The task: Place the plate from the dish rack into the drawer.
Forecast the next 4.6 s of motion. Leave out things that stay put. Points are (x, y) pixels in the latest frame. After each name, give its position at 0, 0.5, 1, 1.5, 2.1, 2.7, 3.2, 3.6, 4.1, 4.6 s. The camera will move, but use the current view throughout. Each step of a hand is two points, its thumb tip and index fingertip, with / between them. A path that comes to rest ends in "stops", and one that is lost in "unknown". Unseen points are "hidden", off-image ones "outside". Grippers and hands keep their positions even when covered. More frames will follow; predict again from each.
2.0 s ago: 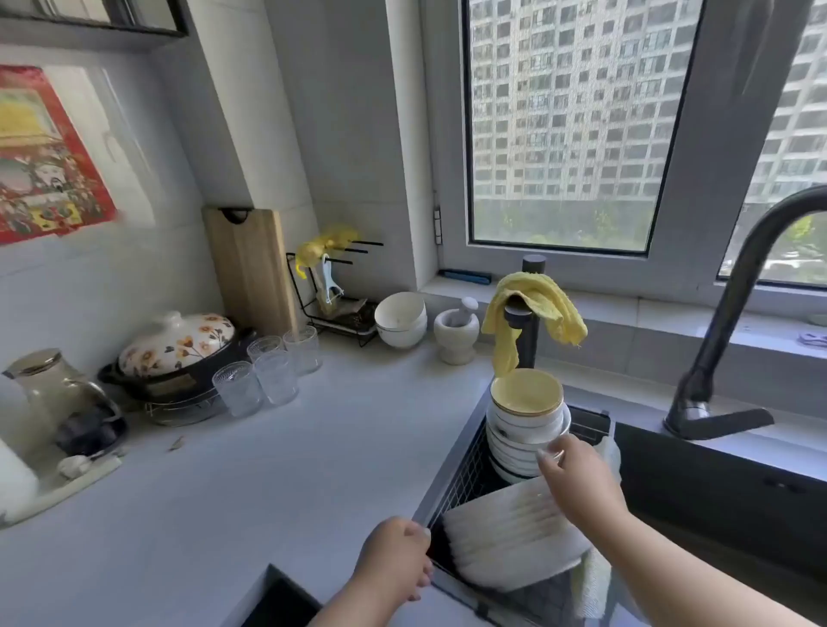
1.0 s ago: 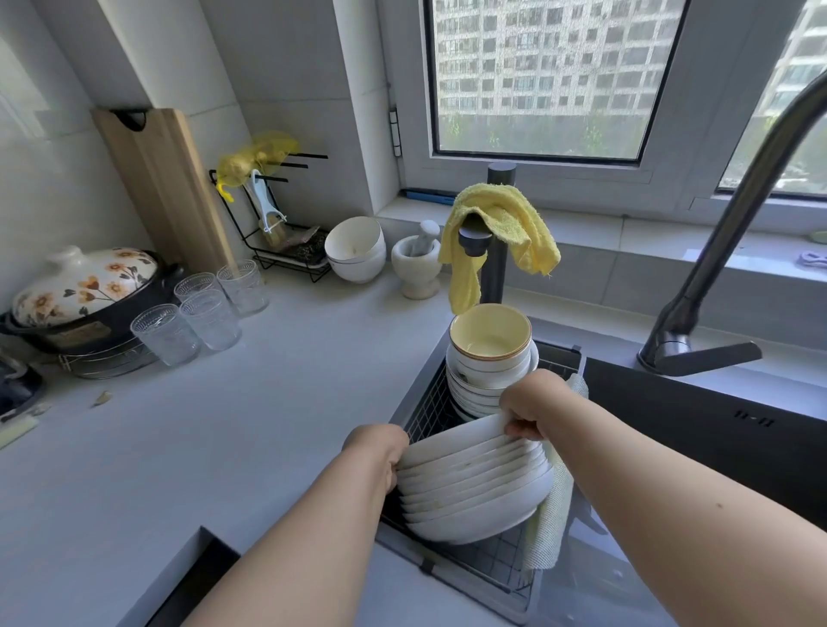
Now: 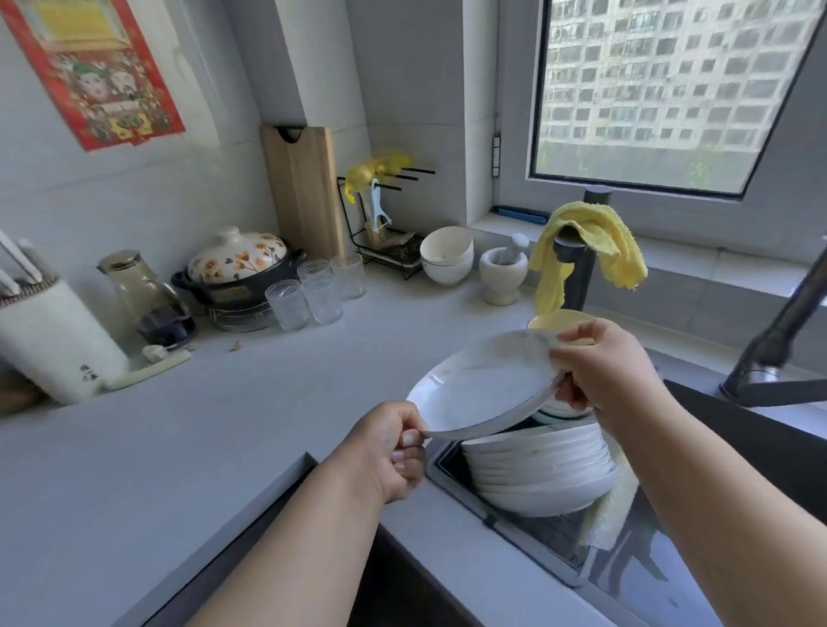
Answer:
white marble-patterned plate: (488, 384) (190, 511) outside hidden hidden hidden hidden hidden hidden hidden
left hand: (422, 437)/(406, 429) (133, 609)/(117, 617) outside unknown
right hand: (561, 362)/(558, 344) (288, 450)/(277, 440) outside outside unknown

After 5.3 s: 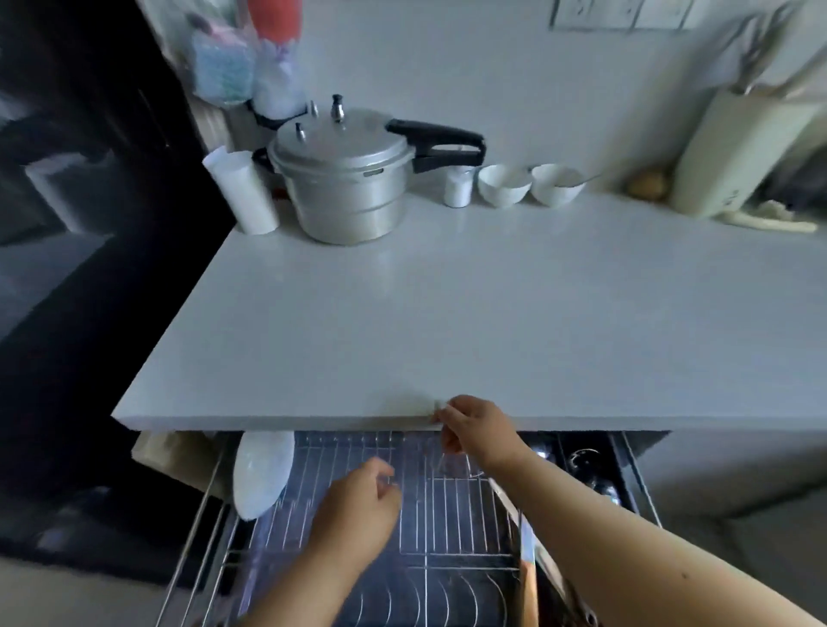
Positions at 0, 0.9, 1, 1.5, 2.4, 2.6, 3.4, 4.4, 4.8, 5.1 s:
white marble-patterned plate: hidden outside outside outside outside outside outside (365, 528) (309, 487) (296, 475)
left hand: (391, 482)/(396, 471) outside outside outside outside outside outside (228, 563)/(161, 544) (216, 568)/(159, 549) (224, 572)/(177, 566)
right hand: (438, 408)/(437, 432) outside outside outside outside outside outside (404, 511)/(405, 478) (322, 472)/(336, 430) (304, 451)/(320, 435)

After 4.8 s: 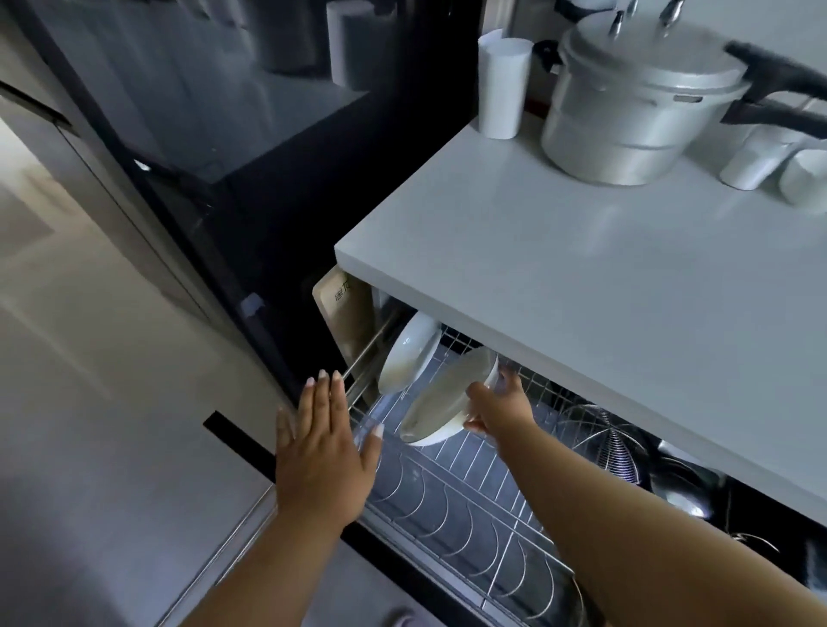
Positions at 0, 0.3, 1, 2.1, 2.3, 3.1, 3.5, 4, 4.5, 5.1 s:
white marble-patterned plate: (448, 397) (436, 381) (419, 373) (419, 361) (420, 364) (420, 364) (420, 364) (420, 364) hidden hidden
left hand: (375, 418)/(331, 375) (373, 425)/(333, 397) (374, 423)/(339, 386) (369, 432)/(337, 407) (373, 432)/(341, 390) (510, 476)/(490, 419) outside/(800, 449) outside unknown
right hand: (472, 391)/(494, 360) (457, 363)/(472, 357) (440, 332)/(437, 341) (421, 344)/(451, 333) (430, 376)/(469, 356) (548, 465)/(558, 467) (799, 526)/(802, 557) outside unknown

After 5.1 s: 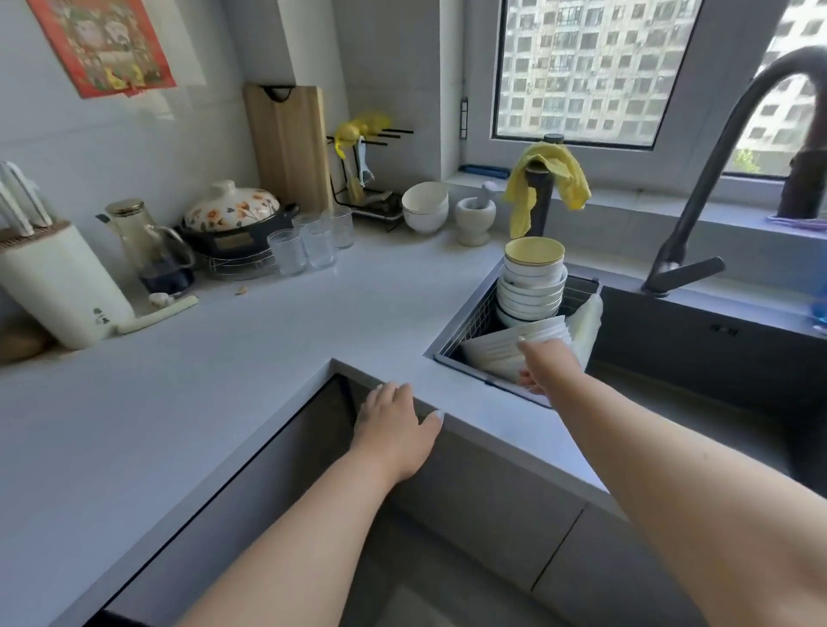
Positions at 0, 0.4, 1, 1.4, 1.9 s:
white marble-patterned plate: (509, 336) (509, 331) (509, 328) (492, 309) (354, 356)
left hand: (436, 404)/(404, 376) (480, 382)/(437, 353) (482, 384)/(437, 352) (454, 379)/(430, 368) (260, 416)/(288, 433)
right hand: (520, 340)/(521, 361) (546, 319)/(546, 328) (553, 315)/(545, 316) (543, 302)/(535, 303) (414, 335)/(406, 332)

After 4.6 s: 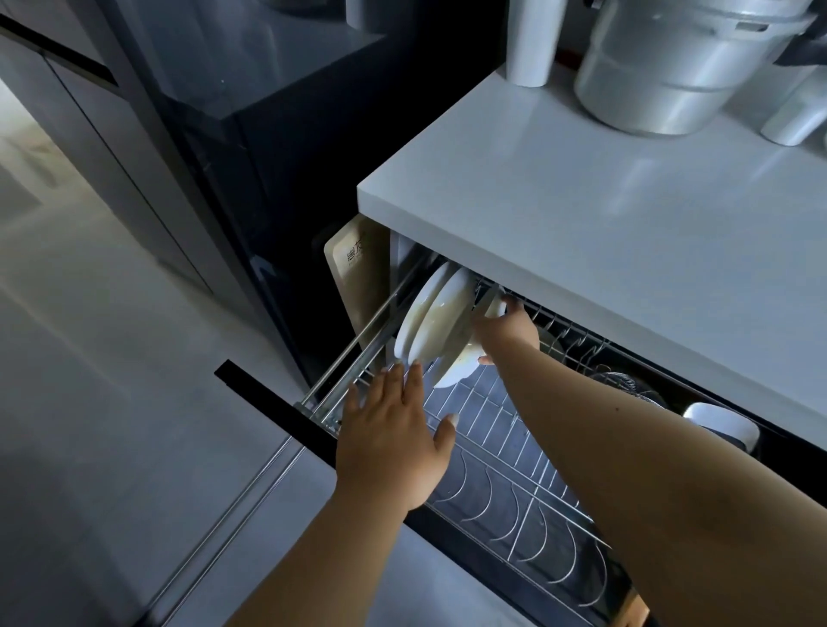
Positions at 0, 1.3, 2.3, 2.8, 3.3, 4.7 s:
white marble-patterned plate: (465, 344) (454, 324) stops
left hand: (451, 407)/(415, 351) (444, 406)/(409, 357) outside unknown
right hand: (477, 316)/(506, 294) (471, 336)/(482, 334) outside unknown

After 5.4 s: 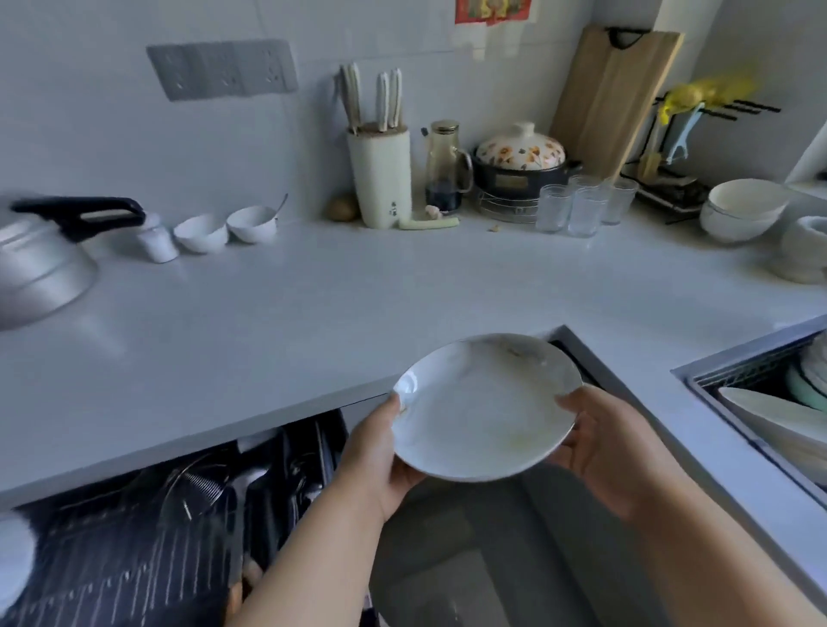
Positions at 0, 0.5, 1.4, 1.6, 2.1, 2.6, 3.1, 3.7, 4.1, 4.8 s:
white marble-patterned plate: (487, 407) (229, 510) outside outside outside outside outside outside outside hidden
left hand: (402, 391)/(424, 399) (43, 573)/(97, 570) outside outside outside outside outside outside outside (317, 466)/(328, 472)
right hand: (555, 398)/(525, 387) (258, 495)/(242, 498) outside outside/(6, 562) outside outside outside outside (66, 564)/(96, 547) (454, 447)/(452, 457)

